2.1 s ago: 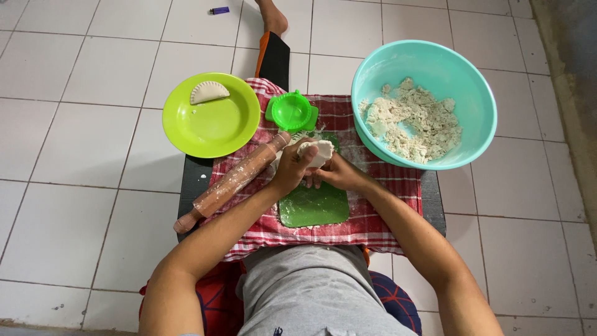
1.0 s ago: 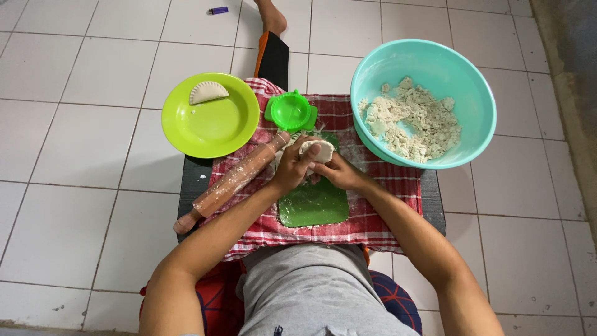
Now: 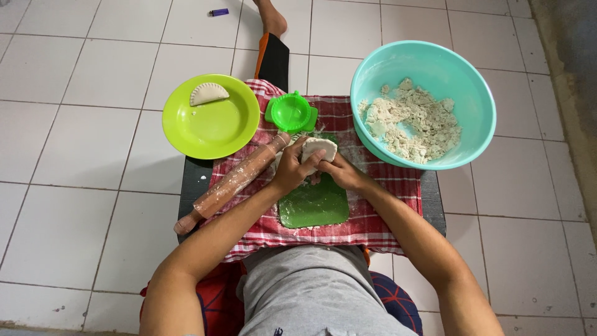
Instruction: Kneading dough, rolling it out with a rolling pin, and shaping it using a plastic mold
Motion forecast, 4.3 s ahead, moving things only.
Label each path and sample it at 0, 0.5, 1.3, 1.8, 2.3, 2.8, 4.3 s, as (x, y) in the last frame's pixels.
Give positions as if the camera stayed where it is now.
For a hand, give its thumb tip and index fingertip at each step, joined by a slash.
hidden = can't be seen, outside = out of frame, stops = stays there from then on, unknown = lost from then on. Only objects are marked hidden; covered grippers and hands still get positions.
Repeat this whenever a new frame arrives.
left hand: (318, 150)/(318, 153) (322, 149)/(319, 157) (311, 145)/(316, 157) (296, 135)/(308, 151) (310, 141)/(313, 155) (315, 143)/(320, 152) (322, 147)/(313, 149)
right hand: (317, 161)/(312, 165) (319, 160)/(312, 160) (319, 158)/(309, 160) (321, 150)/(307, 161) (321, 150)/(309, 156) (318, 160)/(311, 159) (323, 157)/(313, 133)

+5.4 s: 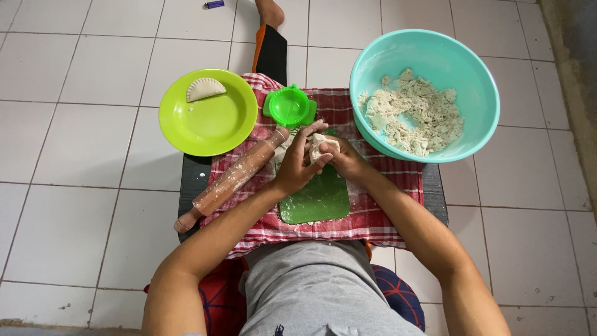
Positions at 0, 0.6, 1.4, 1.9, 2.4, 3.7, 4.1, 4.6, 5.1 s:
piece of white dough: (321, 147) (317, 143) (308, 150) (309, 154) (312, 151) (312, 142) (309, 140) stops
left hand: (331, 155)/(321, 120) (320, 146)/(321, 151) (315, 146)/(323, 128) (314, 140)/(324, 144) (318, 147)/(329, 135) (318, 143)/(318, 153) (307, 144)/(308, 158) (309, 140)/(310, 157) (312, 137)/(313, 151)
right hand: (321, 143)/(316, 149) (337, 135)/(317, 113) (310, 154)/(310, 169) (308, 154)/(303, 164) (313, 149)/(314, 170) (323, 146)/(311, 157) (323, 141)/(305, 153) (321, 143)/(304, 153) (312, 158)/(307, 164)

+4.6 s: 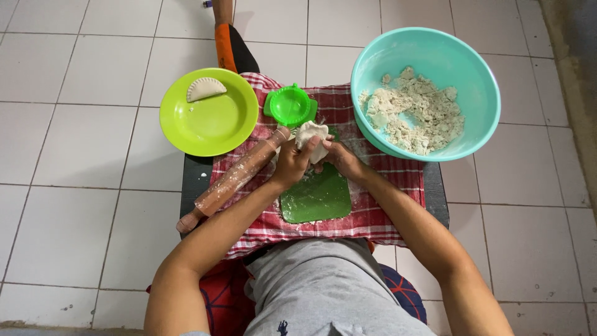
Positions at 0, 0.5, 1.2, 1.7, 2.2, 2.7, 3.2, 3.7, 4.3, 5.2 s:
piece of white dough: (313, 139) (313, 143) (311, 150) (313, 151) (314, 154) (313, 154) (315, 142) (312, 145) (313, 145) (308, 142)
left hand: (315, 139)/(315, 155) (319, 135)/(319, 150) (329, 136)/(324, 155) (316, 126)/(321, 149) (321, 133)/(331, 142) (319, 135)/(332, 139) (321, 141)/(326, 146) (325, 142)/(322, 161) (317, 132)/(319, 152) (309, 131)/(322, 133)
right hand: (325, 142)/(309, 152) (317, 157)/(312, 163) (313, 162)/(310, 169) (312, 156)/(312, 171) (316, 151)/(313, 166) (308, 156)/(305, 161) (311, 154)/(310, 159) (311, 162)/(306, 161) (307, 164)/(309, 172) (311, 150)/(310, 168)

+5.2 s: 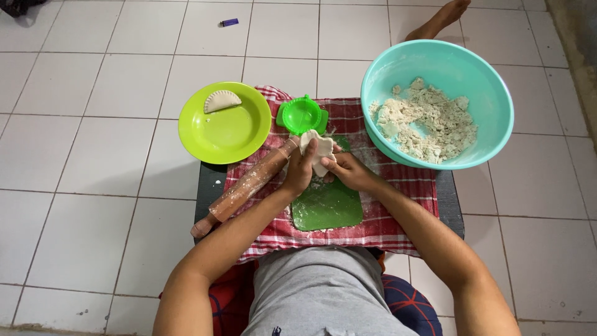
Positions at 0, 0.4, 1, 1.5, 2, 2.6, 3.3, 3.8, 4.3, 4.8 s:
left hand: (318, 139)/(332, 141) (324, 142)/(338, 145) (327, 144)/(338, 145) (328, 146)/(338, 140) (315, 143)/(335, 135) (316, 141)/(326, 133) (320, 137)/(323, 129) (333, 150)/(333, 140) (329, 140)/(334, 155) (319, 141)/(336, 137)
right hand: (321, 158)/(320, 176) (326, 153)/(321, 168) (326, 153)/(319, 165) (319, 166)/(316, 167) (328, 149)/(320, 164) (321, 159)/(320, 149) (323, 162)/(318, 142) (331, 148)/(322, 145) (330, 148)/(321, 155) (327, 151)/(320, 162)

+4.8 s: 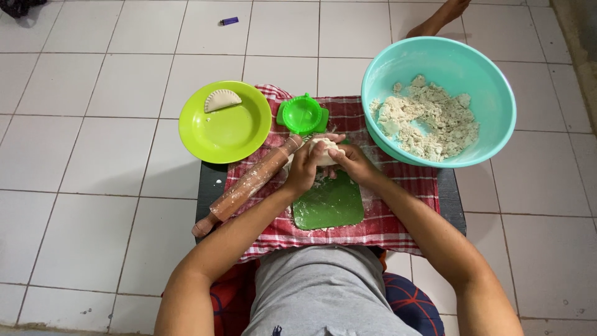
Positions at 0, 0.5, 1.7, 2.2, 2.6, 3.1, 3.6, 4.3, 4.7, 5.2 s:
left hand: (321, 139)/(338, 135) (328, 145)/(345, 139) (337, 147)/(336, 164) (332, 141)/(335, 152) (329, 143)/(328, 157) (320, 139)/(326, 163) (327, 144)/(330, 125) (324, 139)/(337, 131) (319, 135)/(335, 155) (331, 146)/(331, 149)
right hand: (329, 149)/(322, 160) (329, 150)/(317, 160) (321, 163)/(320, 168) (322, 162)/(321, 175) (317, 167)/(319, 175) (324, 155)/(322, 175) (325, 153)/(323, 173) (325, 153)/(322, 170) (330, 147)/(323, 165) (321, 166)/(320, 165)

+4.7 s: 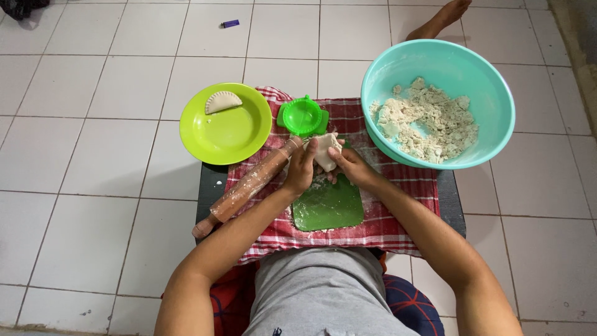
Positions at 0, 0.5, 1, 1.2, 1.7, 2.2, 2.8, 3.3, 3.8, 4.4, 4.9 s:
left hand: (319, 135)/(335, 156) (331, 147)/(331, 150) (325, 145)/(319, 145) (327, 144)/(320, 142) (334, 147)/(327, 145) (329, 146)/(324, 150) (323, 143)/(329, 147) (329, 148)/(325, 163) (331, 149)/(334, 157) (327, 148)/(328, 159) (333, 147)/(331, 164)
right hand: (330, 148)/(323, 166) (321, 167)/(320, 166) (335, 148)/(329, 146) (340, 140)/(327, 143) (337, 143)/(331, 155) (329, 148)/(330, 156) (336, 144)/(345, 160) (335, 145)/(331, 160) (335, 147)/(332, 159) (327, 163)/(332, 171) (324, 170)/(335, 180)

